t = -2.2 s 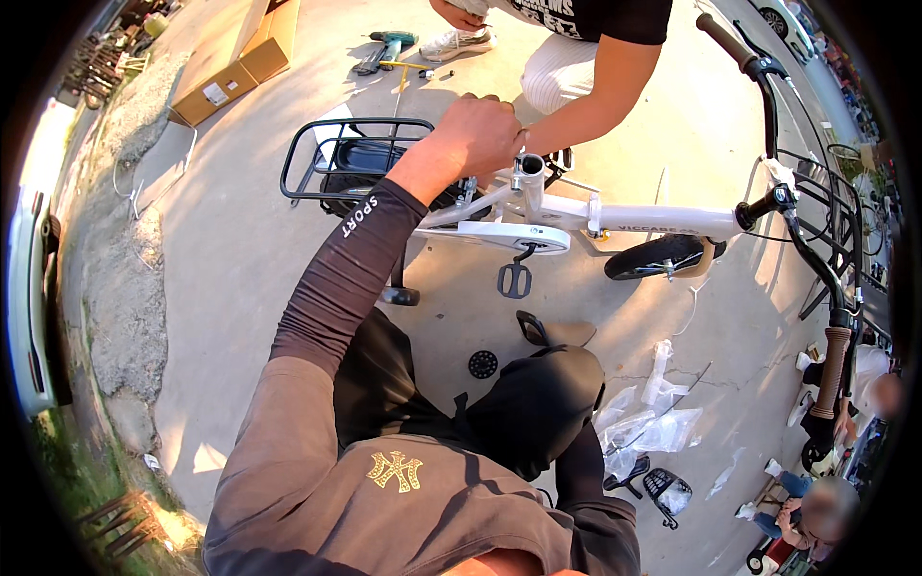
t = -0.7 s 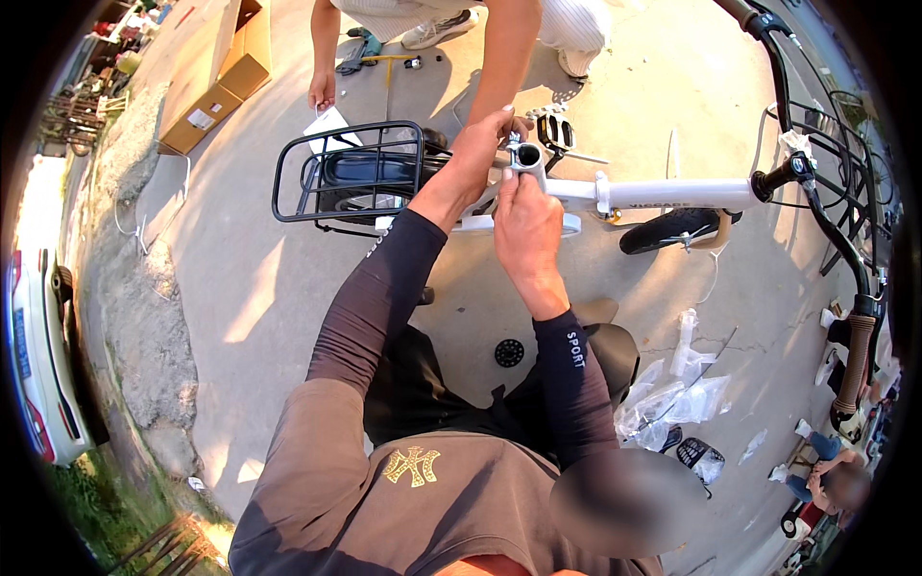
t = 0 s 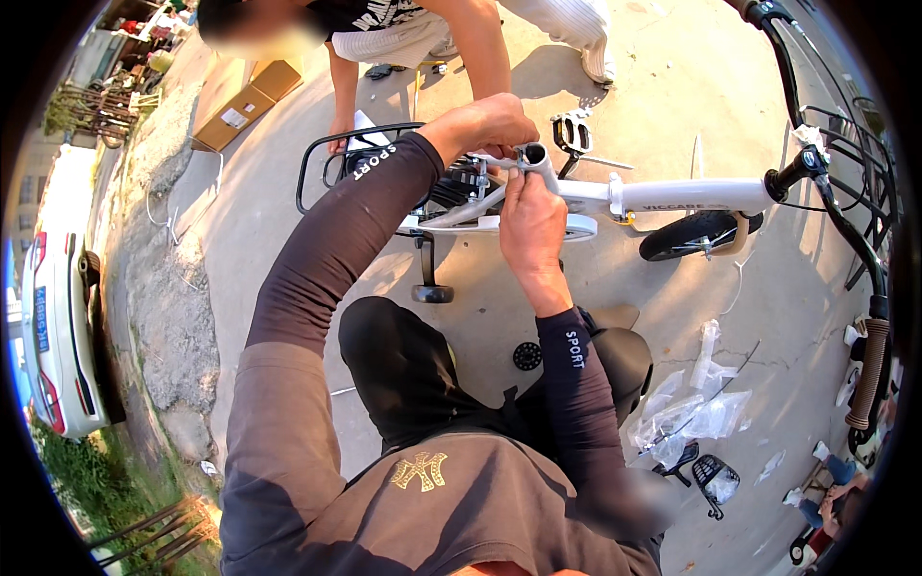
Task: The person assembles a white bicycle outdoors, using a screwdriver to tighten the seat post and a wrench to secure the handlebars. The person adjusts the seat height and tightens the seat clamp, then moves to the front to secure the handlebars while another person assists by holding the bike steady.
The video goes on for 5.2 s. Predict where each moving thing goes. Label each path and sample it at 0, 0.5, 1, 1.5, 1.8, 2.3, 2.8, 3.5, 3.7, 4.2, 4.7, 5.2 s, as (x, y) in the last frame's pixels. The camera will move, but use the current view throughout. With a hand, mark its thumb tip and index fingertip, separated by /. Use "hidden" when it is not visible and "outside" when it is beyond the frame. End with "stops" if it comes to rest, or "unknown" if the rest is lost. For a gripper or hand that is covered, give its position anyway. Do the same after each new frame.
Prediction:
silver quick-release seat clamp: (520, 154) (518, 152) (560, 165) (557, 156) (545, 158) (542, 151) (542, 155) (533, 156) (530, 156) (527, 154) (543, 170) (519, 152)
left hand: (532, 141)/(516, 149) (552, 123)/(554, 131) (578, 99)/(573, 123) (557, 102)/(550, 124) (530, 104)/(537, 140) (512, 127)/(541, 136) (561, 120)/(522, 129) (502, 152)/(499, 151) (521, 135)/(521, 134) (571, 117)/(560, 140) (569, 109)/(560, 133) (516, 75)/(525, 117)
right hand: (512, 172)/(519, 187) (512, 171)/(522, 186) (534, 164)/(534, 180) (551, 156)/(539, 181) (550, 159)/(529, 181) (542, 164)/(516, 186) (536, 166)/(523, 191) (501, 182)/(506, 184) (518, 163)/(511, 184) (525, 165)/(524, 184) (523, 166)/(522, 188) (525, 172)/(544, 186)

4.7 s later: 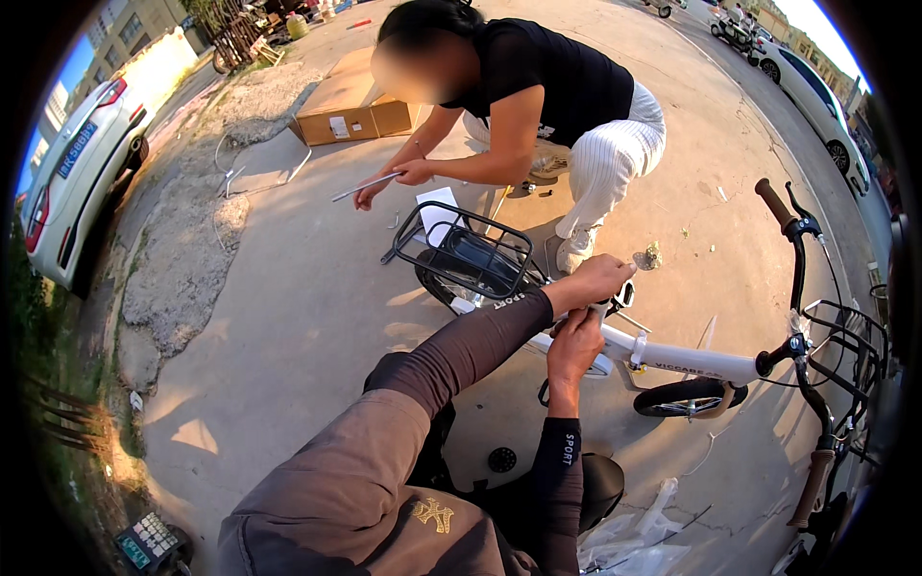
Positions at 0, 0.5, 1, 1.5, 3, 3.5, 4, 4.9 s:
brown bicycle saddle with black backrest and post: (581, 447) (581, 447) (581, 447) (577, 450) (706, 231) (682, 235) (687, 268) (685, 269)
silver quick-release seat clamp: (594, 308) (586, 287) (591, 286) hidden (610, 298) (608, 295) (626, 305) (634, 309)
left hand: (631, 267)/(616, 284) (609, 229)/(601, 263) (596, 230)/(593, 254) (591, 224)/(585, 248) (600, 246)/(611, 273) (601, 246)/(615, 271) (614, 237)/(633, 262) (627, 235)/(633, 243)
right hand: (583, 299)/(572, 316) (584, 305)/(591, 320) (653, 386)/(647, 387) (568, 481)/(591, 478) (639, 257)/(645, 261) (634, 268)/(637, 266) (644, 290)/(642, 280) (649, 278)/(642, 257)

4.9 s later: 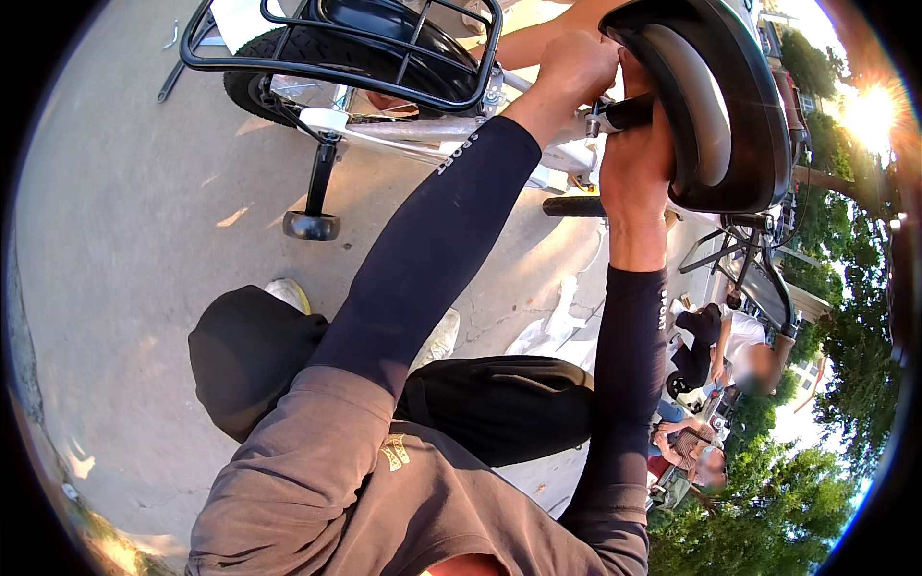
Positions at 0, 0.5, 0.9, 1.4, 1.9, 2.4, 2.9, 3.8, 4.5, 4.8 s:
brown bicycle saddle with black backrest and post: (700, 107) (691, 98) (692, 104) (695, 109) (693, 105) (661, 91) (663, 161) (659, 120) (668, 60) (668, 60)
silver quick-release seat clamp: (594, 117) (592, 107) (591, 104) (592, 105) (591, 102) (581, 103) (581, 103) (581, 103) hidden hidden
left hand: (601, 22)/(594, 32) (587, 140)/(580, 42) (595, 128)/(590, 46) (595, 134)/(599, 90) (596, 142)/(590, 102) (580, 69)/(597, 30) (746, 48)/(775, 26) outside (438, 248)/(437, 223) (427, 342)/(431, 312)
right hand: (669, 103)/(645, 66) (655, 91)/(634, 62) (641, 93)/(633, 69) (638, 105)/(630, 79) (619, 103)/(622, 82) (705, 109)/(670, 72) (732, 62)/(708, 40) (749, 137)/(721, 85) (535, 93)/(552, 75) (535, 117)/(552, 85)

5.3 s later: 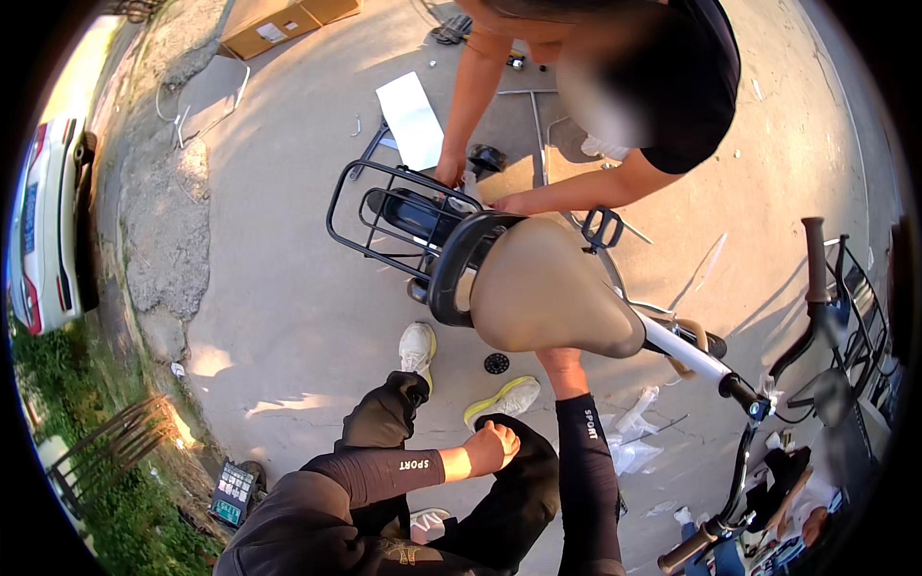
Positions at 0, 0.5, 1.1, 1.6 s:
left hand: (498, 454)/(506, 440) (387, 446)/(384, 437) (168, 387)/(176, 380) (163, 454)/(169, 441)
right hand: (524, 310)/(539, 285) (509, 447)/(522, 433) outside (368, 555)/(376, 547)

